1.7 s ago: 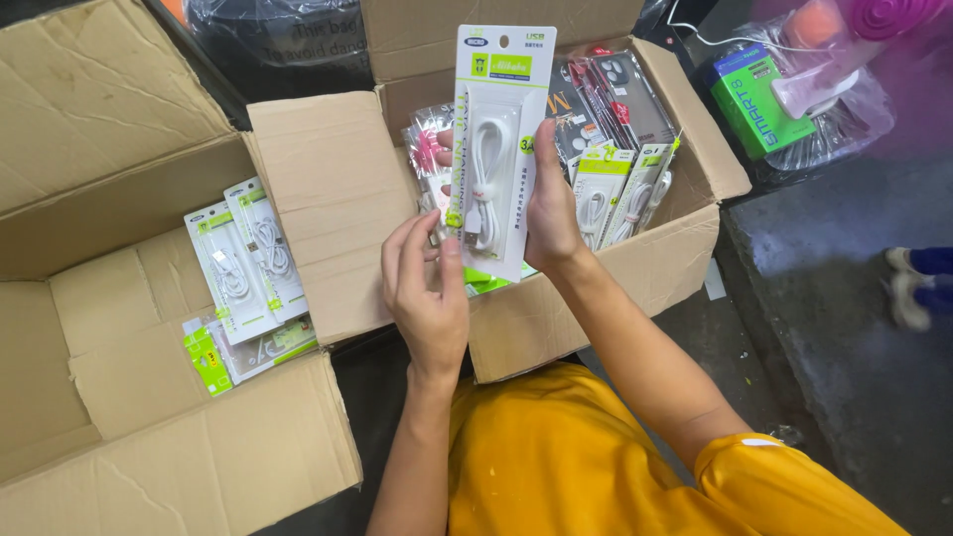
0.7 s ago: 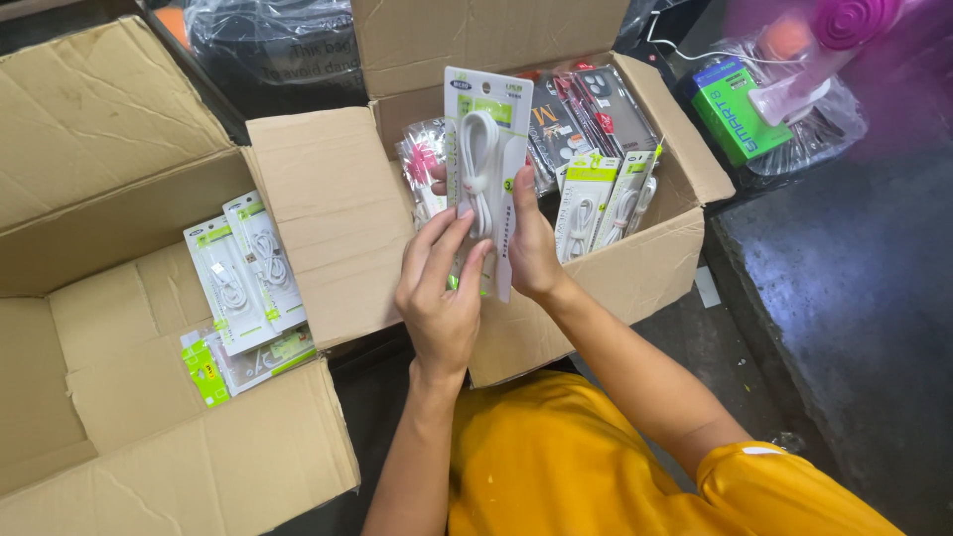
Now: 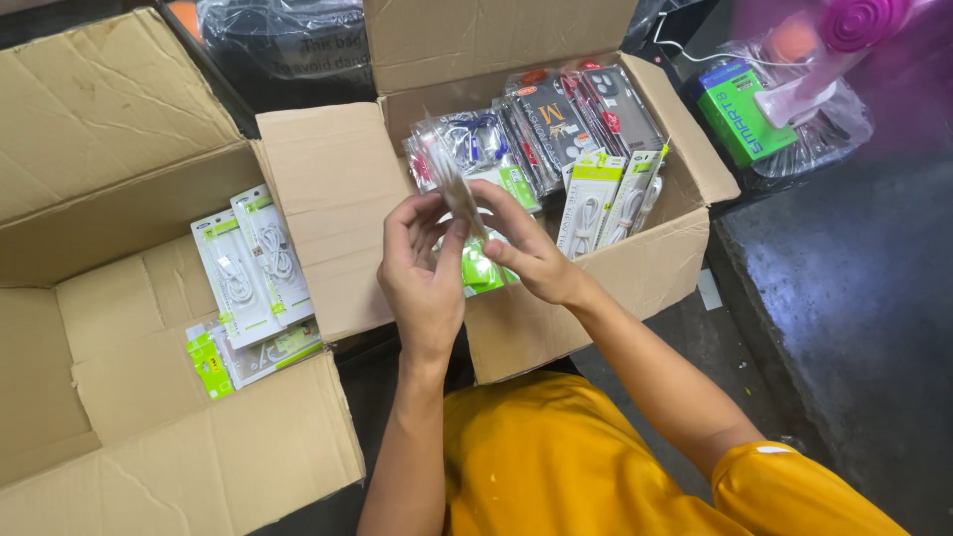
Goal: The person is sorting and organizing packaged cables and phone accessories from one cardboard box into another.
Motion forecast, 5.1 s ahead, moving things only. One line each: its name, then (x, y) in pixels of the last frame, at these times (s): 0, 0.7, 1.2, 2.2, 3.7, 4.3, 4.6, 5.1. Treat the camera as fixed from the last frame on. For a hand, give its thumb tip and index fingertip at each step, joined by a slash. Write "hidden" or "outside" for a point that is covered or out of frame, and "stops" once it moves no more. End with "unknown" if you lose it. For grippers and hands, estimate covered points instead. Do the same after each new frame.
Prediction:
white and green cable package: (454, 186) (482, 210) (486, 197) (489, 180) (559, 119) (568, 126) (573, 129) (525, 130)
coiled white cable: (444, 182) (430, 210) (398, 210) (478, 201) (536, 142) (552, 141) (555, 148) (513, 149)
left hand: (460, 223)/(436, 195) (434, 212)/(446, 186) (407, 210)/(389, 186) (485, 204)/(457, 163) (540, 176)/(529, 165) (532, 162)/(530, 153) (538, 169)/(536, 158) (506, 174)/(478, 140)
right hand: (487, 248)/(468, 185) (478, 254)/(497, 167) (491, 240)/(499, 153) (504, 180)/(483, 172) (550, 136)/(538, 134) (561, 151)/(547, 138) (566, 151)/(554, 139) (513, 153)/(508, 131)

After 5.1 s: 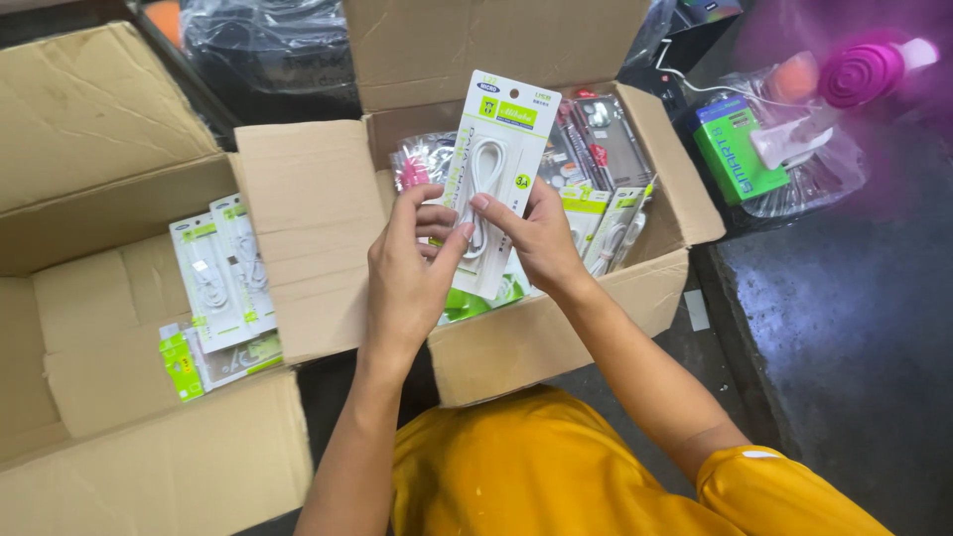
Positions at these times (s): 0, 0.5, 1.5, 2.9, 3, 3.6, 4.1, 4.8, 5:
white and green cable package: (494, 182) (305, 222) (186, 271) (196, 269) (194, 271) (180, 276) (188, 268) stops
coiled white cable: (481, 199) (305, 230) (184, 275) (204, 270) (198, 272) (188, 273) (179, 274) stops
Alibaba cable package: (581, 223) (581, 223) (581, 223) (581, 223) (581, 223) (581, 223) (581, 223) (548, 238) (547, 239)
coiled white cable: (570, 238) (570, 238) (570, 238) (570, 238) (570, 238) (570, 238) (570, 238) (549, 249) (549, 252)
left hand: (468, 228)/(442, 190) (281, 255)/(248, 217) (182, 281)/(179, 279) (200, 274)/(202, 293) (197, 274)/(204, 290) (184, 274)/(163, 271) (195, 261)/(213, 244) (478, 218)/(483, 218) (496, 219)/(503, 215)
right hand: (481, 202)/(481, 176) (293, 225)/(300, 183) (225, 272)/(205, 241) (245, 270)/(215, 240) (244, 265)/(211, 234) (221, 268)/(189, 235) (259, 250)/(265, 240) (573, 181)/(553, 169) (582, 185)/(560, 174)

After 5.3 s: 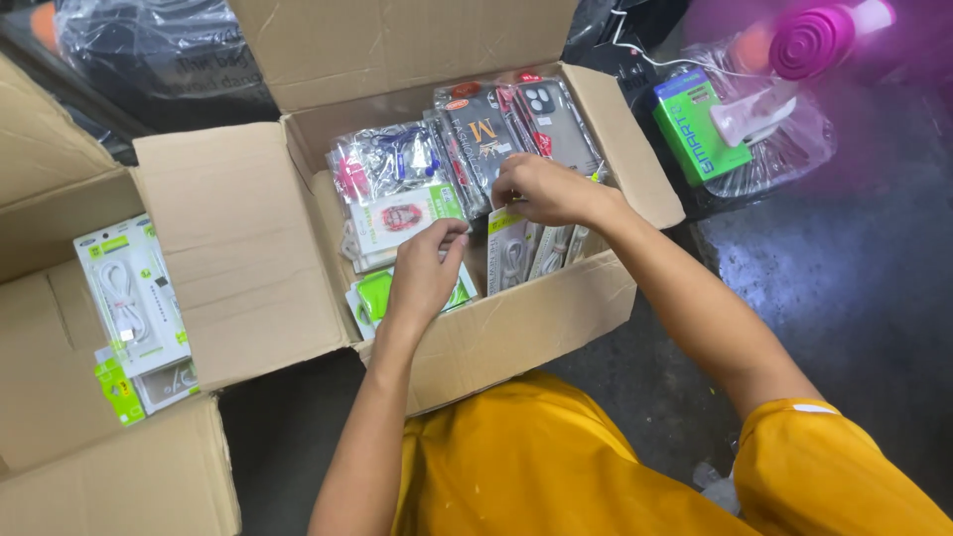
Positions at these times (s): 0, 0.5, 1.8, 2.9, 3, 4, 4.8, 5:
Alibaba cable package: (509, 249) (462, 213) (433, 259) (420, 269) (420, 266) (500, 190) (491, 196) (477, 197)
coiled white cable: (512, 261) hidden hidden (442, 273) (444, 270) (498, 225) (485, 228) (475, 232)
left hand: (464, 237)/(464, 224) (462, 229)/(459, 197) (425, 288)/(419, 255) (390, 292)/(381, 263) (381, 287)/(375, 261) (442, 272)/(431, 241) (453, 289)/(436, 253) (439, 283)/(422, 250)
right hand: (511, 212)/(504, 209) (478, 197)/(463, 164) (437, 273)/(439, 253) (422, 300)/(424, 227) (430, 301)/(424, 226) (481, 183)/(530, 139) (481, 176)/(518, 146) (499, 172)/(501, 154)

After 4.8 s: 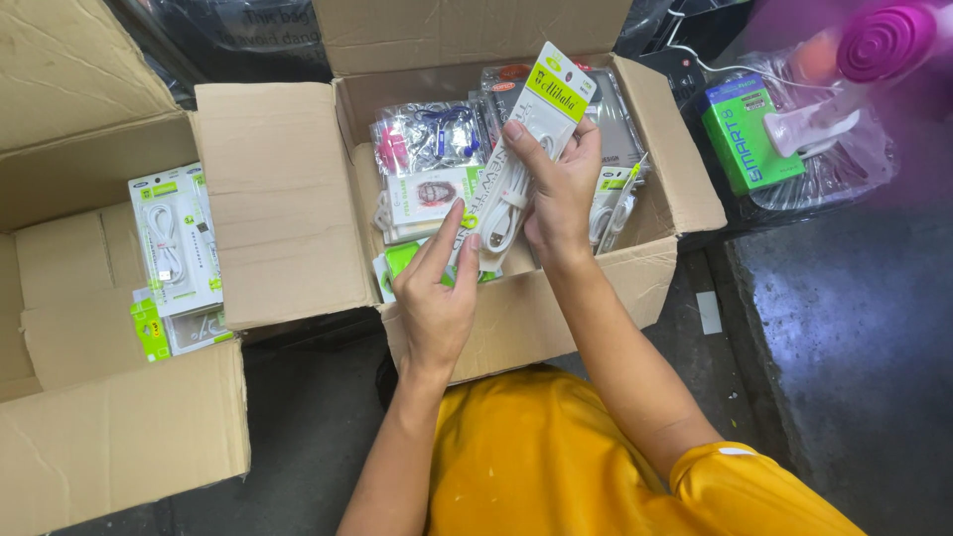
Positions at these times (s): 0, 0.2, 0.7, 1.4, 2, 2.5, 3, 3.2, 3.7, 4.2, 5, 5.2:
Alibaba cable package: (521, 159) (508, 160) (503, 158) (498, 161) (468, 177) (465, 194) (482, 203) (478, 203) (499, 180) (491, 179) (509, 163) (513, 158)
coiled white cable: (512, 194) (501, 197) (493, 191) (487, 182) (457, 178) (438, 179) (429, 199) (418, 201) (359, 191) (452, 215) (493, 174) (501, 168)
left hand: (473, 239)/(460, 200) (460, 233)/(447, 199) (460, 230)/(446, 195) (494, 255)/(472, 223) (478, 237)/(446, 209) (448, 221)/(438, 171) (450, 216)/(443, 176) (438, 208)/(436, 175) (340, 195)/(342, 164) (452, 200)/(423, 158) (495, 228)/(480, 204) (496, 233)/(479, 202)
right hand: (513, 132)/(553, 109) (531, 129)/(536, 115) (559, 144)/(470, 130) (549, 155)/(461, 141) (499, 216)/(462, 154) (479, 261)/(474, 177) (475, 254)/(491, 166) (474, 252)/(487, 171) (501, 229)/(513, 152) (537, 152)/(487, 151) (521, 164)/(507, 159) (525, 161)/(512, 152)

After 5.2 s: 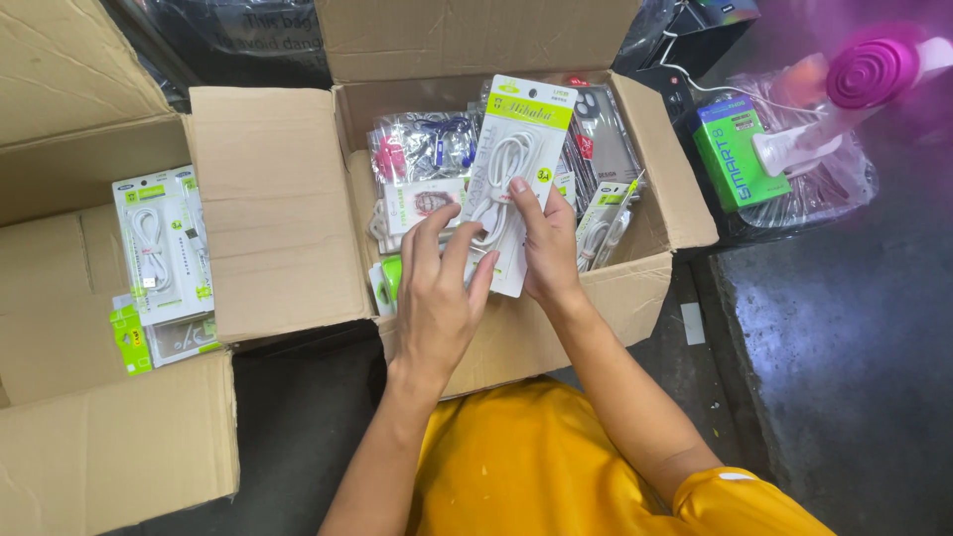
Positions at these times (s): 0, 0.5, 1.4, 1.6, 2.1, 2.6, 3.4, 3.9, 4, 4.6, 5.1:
Alibaba cable package: (511, 183) (502, 196) (508, 194) (506, 193) (497, 180) (476, 172) (364, 186) (145, 231) (105, 237) (103, 254) (147, 246)
coiled white cable: (499, 192) (483, 209) (488, 211) (479, 206) (470, 191) (449, 188) (350, 198) (169, 235) (134, 238) (116, 246) (162, 240)
left hand: (494, 258)/(478, 227) (481, 259)/(470, 237) (469, 252)/(476, 247) (469, 249)/(470, 247) (458, 235)/(448, 216) (421, 222)/(420, 192) (342, 242)/(317, 191) (145, 266)/(113, 214) (113, 264)/(75, 217) (111, 256)/(120, 252) (158, 250)/(137, 229)
right hand: (521, 185)/(508, 175) (499, 204)/(489, 193) (517, 190)/(501, 180) (506, 193)/(495, 180) (498, 185)/(491, 168) (476, 182)/(476, 161) (365, 202)/(378, 173) (159, 220)/(179, 186) (110, 224)/(132, 189) (174, 267)/(163, 227) (214, 269)/(203, 248)

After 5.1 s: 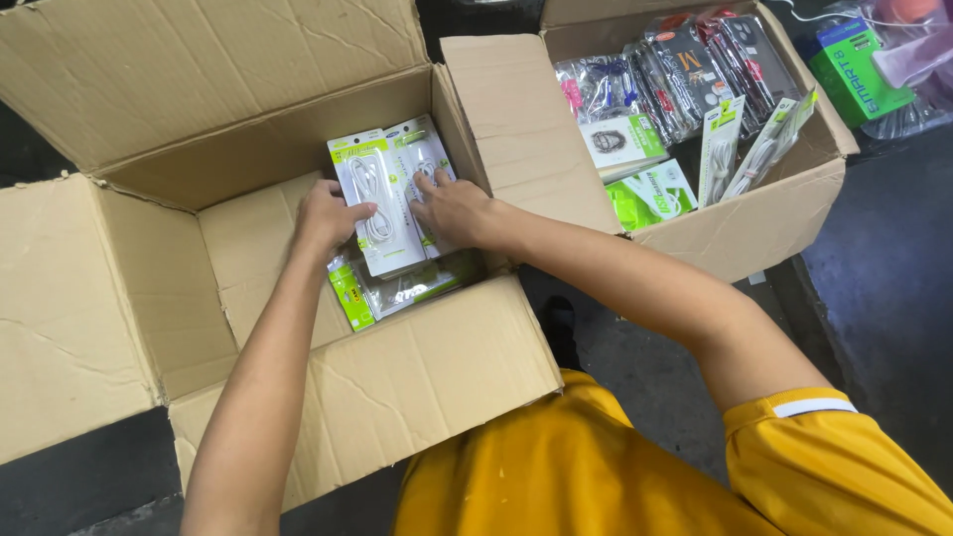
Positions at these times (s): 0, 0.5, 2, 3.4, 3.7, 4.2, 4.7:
Alibaba cable package: (377, 203) (379, 201) (479, 176) stops
coiled white cable: (369, 201) (369, 199) (474, 171) stops
green-topped cable package: (719, 152) (719, 152) (703, 164) (691, 156) (694, 178) stops
left hand: (372, 209)/(346, 191) (378, 206)/(368, 202) (716, 142)/(715, 139) (781, 153)/(788, 126) (796, 154)/(805, 127) (817, 136)/(827, 104) (819, 139)/(829, 107)
right hand: (436, 222)/(419, 203) (435, 220)/(417, 200) (735, 97)/(717, 92) (824, 94)/(852, 38) (811, 120)/(832, 82) (792, 137)/(825, 93) (797, 138)/(827, 97)

